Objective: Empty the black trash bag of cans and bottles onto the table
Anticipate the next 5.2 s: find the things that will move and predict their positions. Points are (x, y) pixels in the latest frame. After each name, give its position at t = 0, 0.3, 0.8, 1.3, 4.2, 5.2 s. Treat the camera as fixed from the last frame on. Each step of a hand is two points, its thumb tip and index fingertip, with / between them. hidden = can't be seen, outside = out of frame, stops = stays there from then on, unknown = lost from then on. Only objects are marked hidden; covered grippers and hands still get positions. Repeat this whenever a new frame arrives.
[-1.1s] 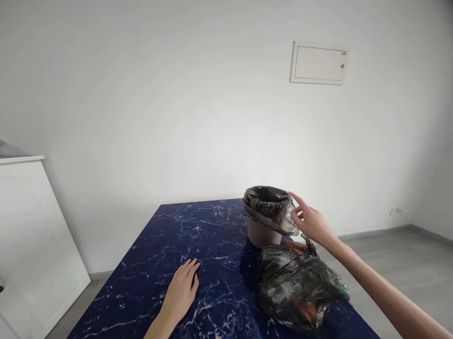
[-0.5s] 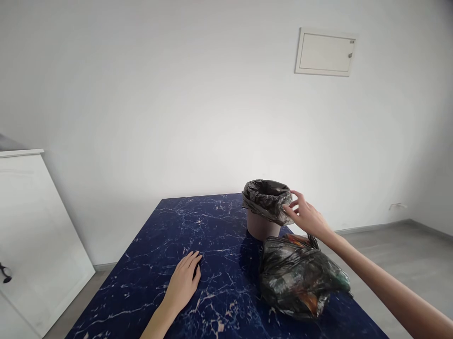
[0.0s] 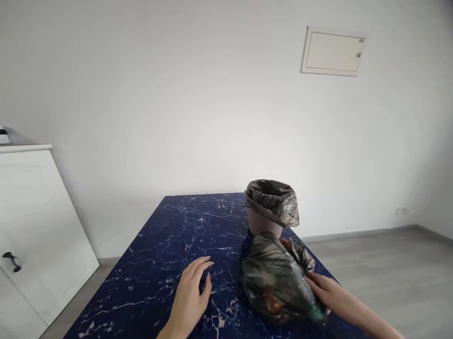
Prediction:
black trash bag: (280, 278) (242, 268) (242, 262) (247, 278) (238, 292) (217, 311)
left hand: (208, 275)/(212, 263) (222, 327)/(238, 315) (241, 286)/(247, 287) (218, 287)/(223, 292) outside/(245, 333) (216, 319)/(224, 288)
right hand: (297, 274)/(303, 289) (268, 291)/(264, 302) (262, 294)/(261, 291) (284, 312)/(281, 306) (287, 302)/(284, 293) (251, 283)/(246, 266)

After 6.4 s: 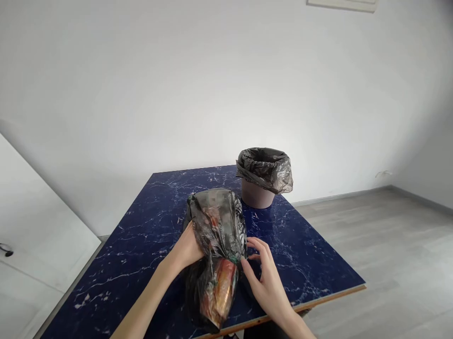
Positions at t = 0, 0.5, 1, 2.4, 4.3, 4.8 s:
black trash bag: (216, 252) (213, 251) (213, 251) (188, 267) (199, 263) (216, 261)
orange soda can: (222, 287) (222, 287) (215, 298) (123, 225) stops
left hand: (221, 240)/(223, 217) (204, 270)/(212, 275) (215, 305)/(221, 294) (138, 227)/(136, 227) unknown
right hand: (248, 259)/(246, 242) (240, 262)/(238, 256) (232, 274)/(229, 278) (232, 277)/(228, 282) (237, 212)/(237, 219) (258, 208)/(254, 211)

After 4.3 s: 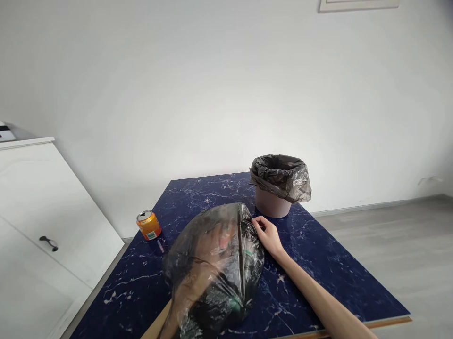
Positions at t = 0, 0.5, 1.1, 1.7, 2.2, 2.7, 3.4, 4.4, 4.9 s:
black trash bag: (214, 268) (231, 268) (226, 271) (226, 273) (226, 275) (226, 275) (230, 275) (232, 271) (234, 272)
orange soda can: hidden (196, 254) (123, 250) (123, 247) (130, 251) (134, 245) stops
right hand: (252, 219)/(252, 226) (274, 215)/(270, 219) stops

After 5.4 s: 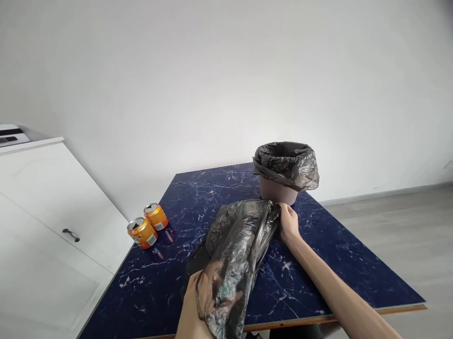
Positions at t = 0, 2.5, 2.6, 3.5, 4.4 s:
clear bottle with teal cap: hidden (155, 232) (158, 226) (169, 209) (170, 208)
right hand: (279, 204)/(278, 208) (289, 204)/(289, 211) (289, 204)/(289, 211) (285, 203)/(286, 210) (286, 203)/(285, 209)

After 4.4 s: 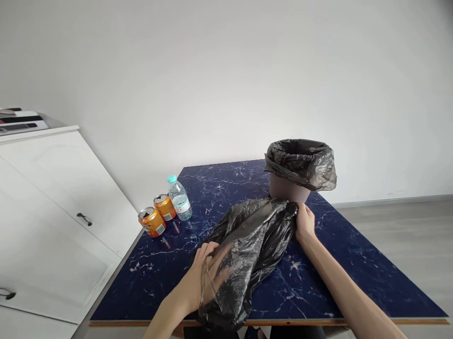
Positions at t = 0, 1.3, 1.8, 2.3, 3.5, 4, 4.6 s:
black trash bag: (244, 256) (244, 241) (245, 242) (238, 250) (234, 249) (241, 251) (246, 258)
clear bottle with teal cap: hidden (256, 207) (253, 209) (216, 223) (171, 214) (162, 214) (162, 214)
left hand: (229, 271)/(234, 246) (248, 219)/(251, 199) (251, 220)/(246, 203) (208, 237)/(203, 217) (163, 212)/(168, 196) (216, 225)/(216, 209) (239, 260)/(244, 247)
right hand: (296, 201)/(295, 207) (297, 200)/(294, 205) (299, 202)/(298, 209) (300, 204)/(303, 211) (296, 203)/(296, 208) (295, 203)/(295, 208) (288, 205)/(292, 201)

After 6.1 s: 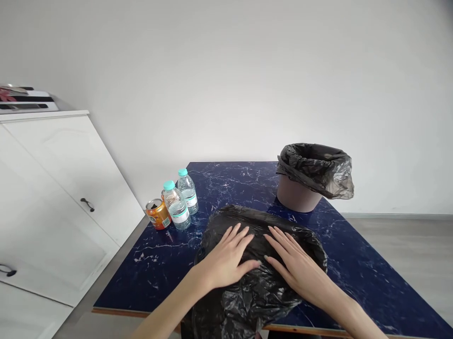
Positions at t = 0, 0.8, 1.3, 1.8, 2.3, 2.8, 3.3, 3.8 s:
black trash bag: (258, 268) (258, 268) (256, 273) (256, 278) (252, 269) (249, 263) (254, 259) (256, 258)
left hand: (258, 264)/(256, 235) (239, 279)/(245, 250) outside/(228, 291) (211, 312)/(221, 306) (195, 259)/(199, 268) (250, 297)/(263, 275) (262, 269)/(268, 244) (253, 265)/(253, 234)
right hand: (269, 261)/(264, 236) (275, 256)/(273, 233) (275, 265)/(273, 239) (290, 287)/(281, 252) (316, 272)/(312, 275) (306, 261)/(312, 275) (267, 270)/(260, 242) (267, 260)/(270, 238)

